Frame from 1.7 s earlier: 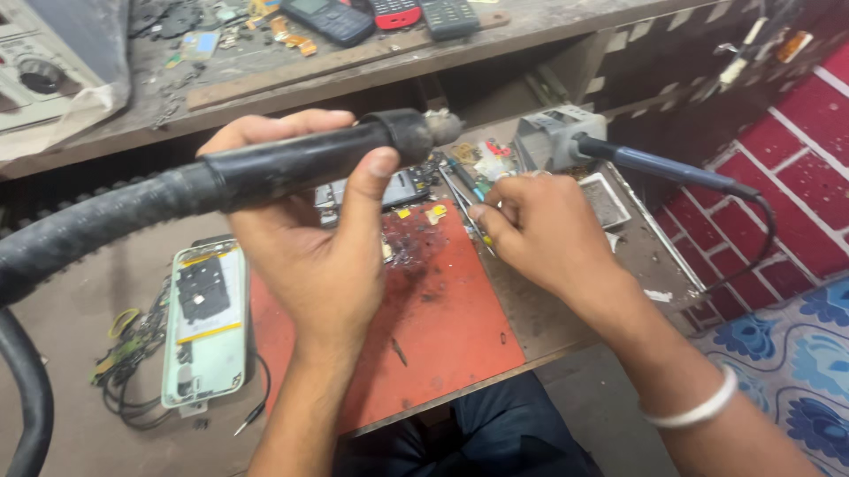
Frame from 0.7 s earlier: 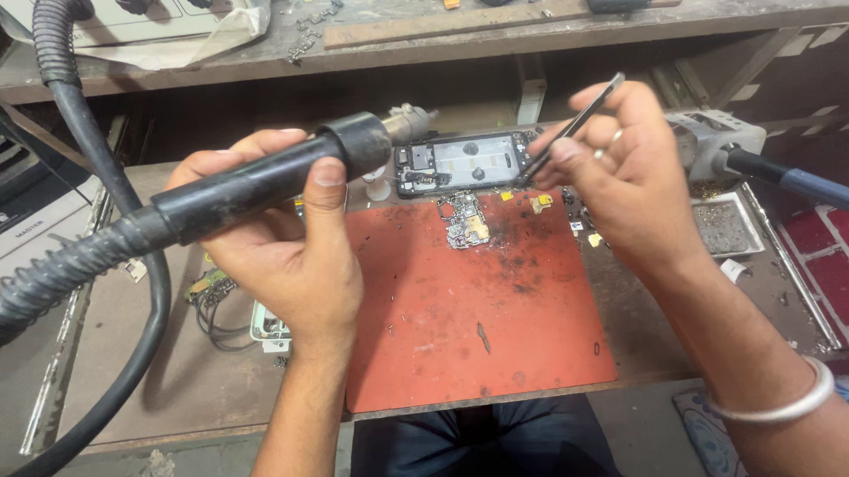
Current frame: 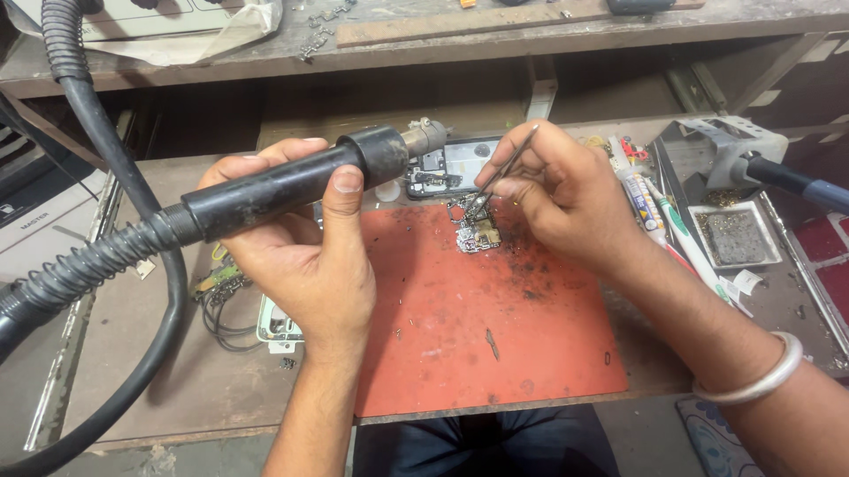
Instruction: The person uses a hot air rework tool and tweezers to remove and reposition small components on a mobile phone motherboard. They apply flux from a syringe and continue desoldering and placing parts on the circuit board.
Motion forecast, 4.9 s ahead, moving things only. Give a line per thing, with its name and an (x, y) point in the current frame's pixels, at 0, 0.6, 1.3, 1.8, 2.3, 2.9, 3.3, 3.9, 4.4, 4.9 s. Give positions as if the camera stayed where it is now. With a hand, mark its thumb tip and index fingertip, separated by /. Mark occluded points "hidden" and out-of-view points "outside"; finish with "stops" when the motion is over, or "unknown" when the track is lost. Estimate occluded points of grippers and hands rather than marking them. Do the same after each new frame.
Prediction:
black hot air rework handpiece: (302, 180) (301, 180) (309, 182) (310, 183) (318, 183) (323, 184) (325, 185) (372, 184) (353, 174) (333, 181)
black metal tweezers: (501, 175) (485, 175) (519, 173) (529, 205) (520, 207) (496, 209) (584, 150) (586, 187) (587, 209) (587, 209)
translucent flux syringe: (634, 189) (634, 189) (634, 189) (634, 189) (634, 189) (634, 189) (634, 189) (634, 189) (634, 189) (672, 98)
left hand: (351, 170)/(266, 169) (353, 167)/(270, 169) (358, 173)/(278, 172) (360, 174)/(276, 170) (368, 178)/(286, 172) (372, 177)/(290, 172) (378, 181)/(291, 173) (419, 185)/(339, 163) (401, 174)/(317, 150) (377, 180)/(296, 157)
right hand: (509, 181)/(497, 168) (493, 181)/(483, 171) (505, 180)/(518, 170) (525, 216)/(519, 199) (521, 218)/(517, 207) (500, 215)/(494, 208) (573, 173)/(569, 152) (580, 193)/(597, 180) (649, 198)/(671, 173) (671, 139)/(669, 113)

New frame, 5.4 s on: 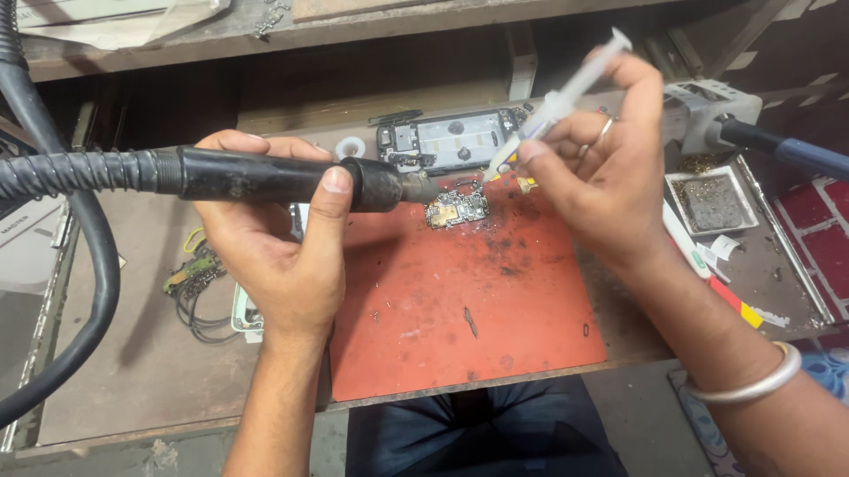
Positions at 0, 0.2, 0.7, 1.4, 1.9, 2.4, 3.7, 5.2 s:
black hot air rework handpiece: (295, 180) (302, 187) (309, 192) (285, 191) (295, 192) (294, 191) (314, 191) (314, 191)
translucent flux syringe: (557, 106) (550, 124) (546, 142) (539, 144) (536, 143) (536, 143) (556, 139) (559, 138)
left hand: (340, 173)/(263, 152) (343, 177)/(266, 157) (348, 183)/(273, 165) (325, 178)/(242, 167) (333, 183)/(253, 170) (335, 184)/(256, 168) (352, 185)/(278, 167) (352, 186)/(278, 166)
right hand: (531, 142)/(591, 61) (540, 160)/(635, 46) (525, 172)/(616, 86) (516, 178)/(597, 105) (515, 178)/(594, 104) (515, 181)/(594, 108) (535, 175)/(620, 90) (535, 172)/(623, 90)

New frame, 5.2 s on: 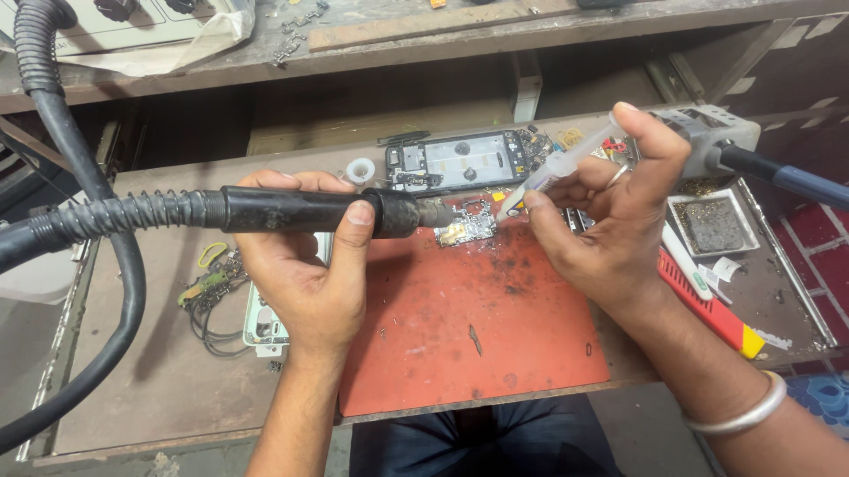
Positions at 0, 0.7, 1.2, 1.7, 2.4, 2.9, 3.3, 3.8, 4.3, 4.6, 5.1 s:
black metal tweezers: hidden hidden hidden hidden hidden (565, 202) (565, 202) (565, 202) (567, 210) (609, 119) (577, 134)
translucent flux syringe: (558, 166) (548, 158) (528, 161) (519, 164) (518, 163) (608, 114) (636, 113) hidden hidden hidden hidden
right hand: (537, 193)/(619, 120) (525, 183)/(610, 113) (512, 188)/(588, 126) (506, 192)/(574, 131) (501, 193)/(572, 133) (589, 145)/(704, 64) (643, 157)/(654, 103) (583, 190)/(602, 188) (578, 191)/(594, 192) (599, 144)/(600, 150) (560, 161)/(556, 133)

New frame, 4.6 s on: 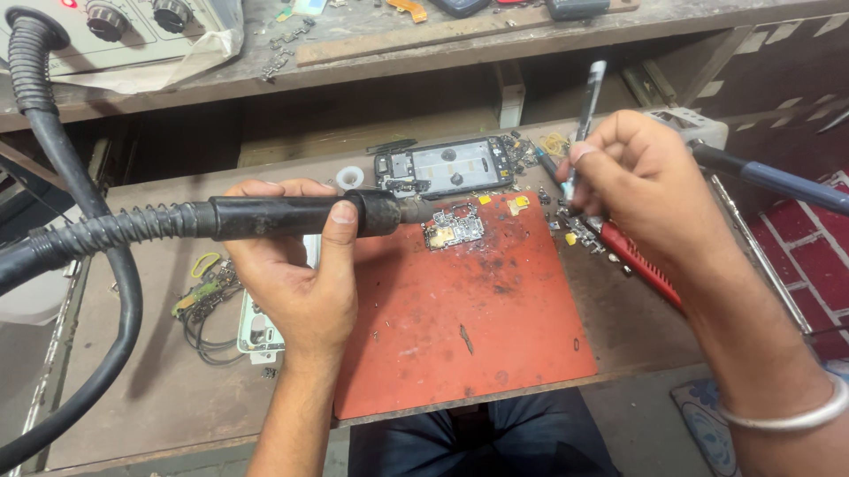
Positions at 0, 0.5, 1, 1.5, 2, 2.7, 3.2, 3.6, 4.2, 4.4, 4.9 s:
black metal tweezers: (584, 126) (556, 141) (567, 145) (564, 157) (560, 162) (554, 168) (552, 167) (531, 163) (507, 169) (500, 175) (493, 178)
right hand: (577, 150)/(578, 155) (541, 167)/(537, 140) (547, 167)/(551, 139) (542, 177)/(551, 155) (540, 179)/(548, 158) (538, 182)/(545, 163) (538, 181)/(543, 164) (513, 185)/(522, 160) (492, 187)/(499, 164) (487, 192)/(494, 171) (480, 195)/(487, 179)

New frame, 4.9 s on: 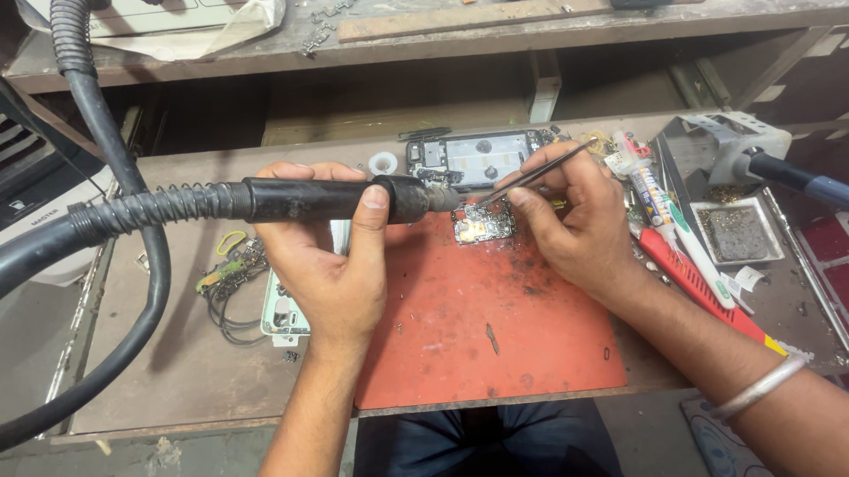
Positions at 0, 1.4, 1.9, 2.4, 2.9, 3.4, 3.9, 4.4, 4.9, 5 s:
black metal tweezers: (536, 172) (533, 173) (610, 124) (621, 123) (615, 126) (574, 156) (551, 163) stops
right hand: (519, 189)/(528, 172) (515, 191)/(527, 172) (601, 129)/(597, 124) (641, 115)/(633, 134) (615, 133)/(610, 132) (549, 178)/(562, 149) (530, 182)/(541, 158) stops

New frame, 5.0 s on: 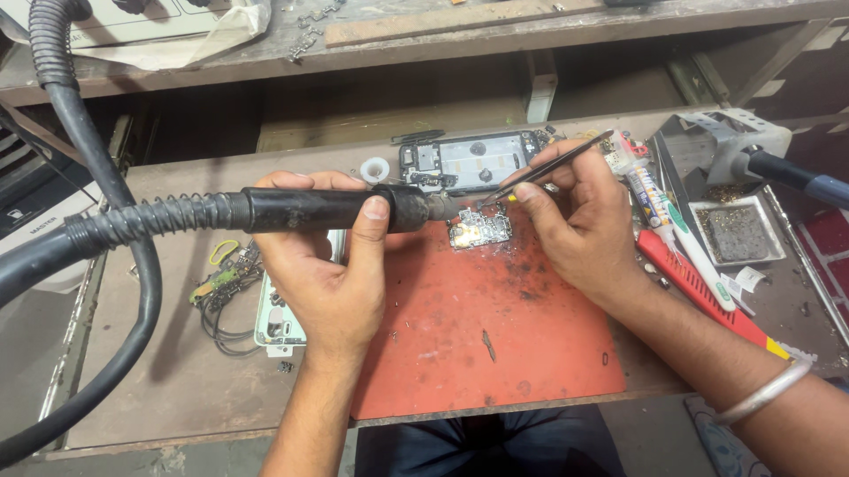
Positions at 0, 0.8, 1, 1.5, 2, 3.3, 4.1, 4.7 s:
black metal tweezers: (544, 168) (536, 173) (534, 173) (524, 178) (522, 178) (534, 173) (528, 181) (524, 184)
right hand: (525, 187)/(537, 164) (520, 193)/(528, 169) (516, 194)/(526, 170) (511, 196)/(521, 176) (509, 195)/(519, 174) (514, 193)/(525, 168) (513, 197)/(527, 177) (510, 198)/(522, 181)

